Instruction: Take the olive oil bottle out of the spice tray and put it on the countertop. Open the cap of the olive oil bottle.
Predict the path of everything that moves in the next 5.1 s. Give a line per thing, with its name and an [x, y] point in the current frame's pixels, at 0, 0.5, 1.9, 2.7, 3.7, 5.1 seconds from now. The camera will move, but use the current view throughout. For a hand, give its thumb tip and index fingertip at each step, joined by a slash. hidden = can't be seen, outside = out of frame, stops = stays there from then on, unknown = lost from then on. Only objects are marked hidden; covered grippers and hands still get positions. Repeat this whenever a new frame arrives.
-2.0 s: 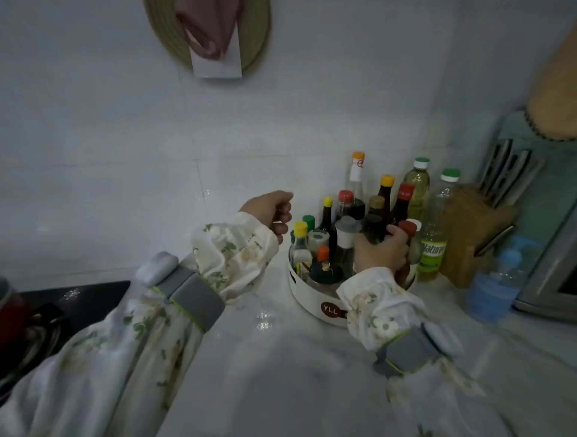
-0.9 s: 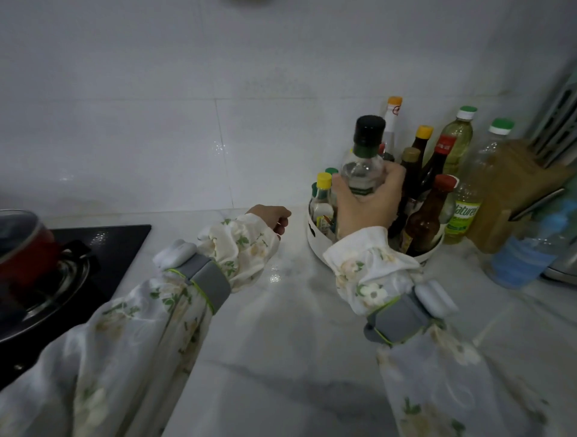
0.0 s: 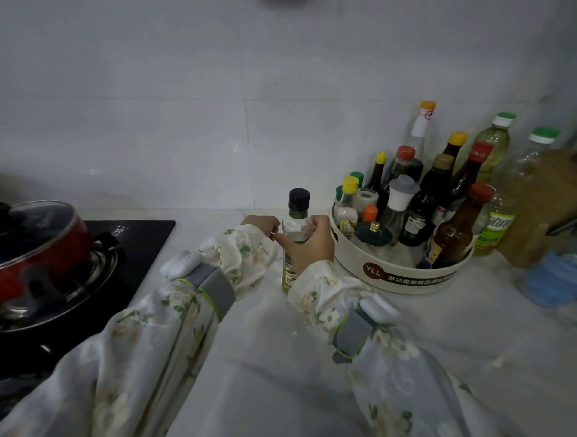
left hand: [275, 227]/[278, 232] [314, 184]/[307, 177] [317, 189]/[300, 193] [302, 203]/[302, 194] [319, 177]/[310, 169] [298, 200]/[316, 186]
right hand: [276, 231]/[304, 220] [282, 222]/[287, 204] [287, 229]/[293, 228] [279, 220]/[285, 219] [281, 220]/[282, 212] [284, 224]/[283, 224]

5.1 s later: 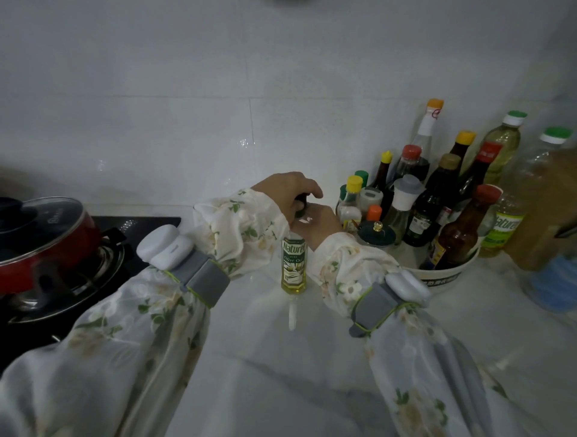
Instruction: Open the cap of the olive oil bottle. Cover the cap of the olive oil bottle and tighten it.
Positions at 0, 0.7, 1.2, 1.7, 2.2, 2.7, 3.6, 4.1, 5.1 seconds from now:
glass olive oil bottle with green label: [294, 253] [295, 254] [295, 254] [296, 255] [294, 262] stops
dark olive oil bottle cap: [301, 200] [298, 191] [277, 191] [255, 212] [271, 199] [296, 194] [296, 204] [298, 204] [301, 209]
left hand: [301, 199]/[318, 185] [311, 185]/[295, 188] [272, 175]/[277, 199] [255, 200]/[256, 213] [275, 196]/[272, 201] [297, 193]/[301, 180] [308, 211]/[307, 186] [321, 206]/[315, 188] [321, 199]/[286, 206]
right hand: [287, 223]/[285, 223] [284, 221]/[292, 221] [282, 228]/[290, 212] [291, 234]/[297, 217] [285, 239]/[297, 217] [284, 236]/[295, 222] [284, 237]/[296, 223] [284, 238]/[295, 222] [283, 238]/[298, 229]

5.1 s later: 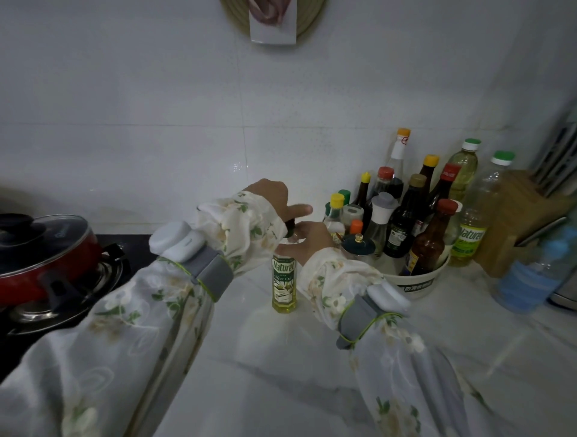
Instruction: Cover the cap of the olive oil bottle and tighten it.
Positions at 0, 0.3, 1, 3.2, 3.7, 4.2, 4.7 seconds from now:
left hand: [306, 212]/[276, 218] [297, 218]/[285, 213] [301, 216]/[270, 223] [299, 219]/[284, 217] stops

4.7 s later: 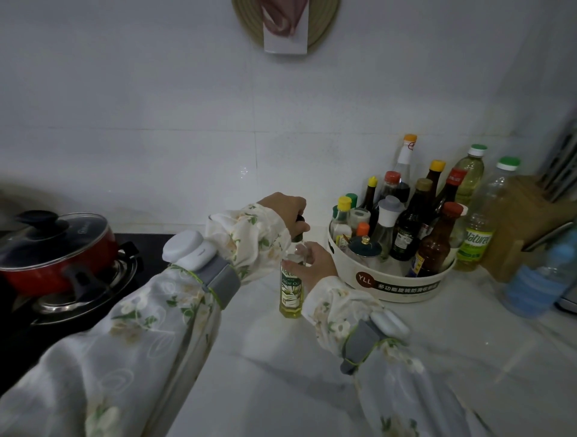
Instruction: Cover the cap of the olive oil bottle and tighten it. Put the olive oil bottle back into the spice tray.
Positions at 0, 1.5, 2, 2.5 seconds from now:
glass olive oil bottle with green label: [292, 278] [401, 238] stops
dark olive oil bottle cap: [299, 221] [414, 198] [418, 204] [418, 201]
left hand: [307, 220]/[295, 215] [358, 271]/[347, 265] unknown
right hand: [282, 263]/[295, 250] [394, 232]/[408, 221] [395, 239]/[413, 223] [409, 232]/[422, 214]

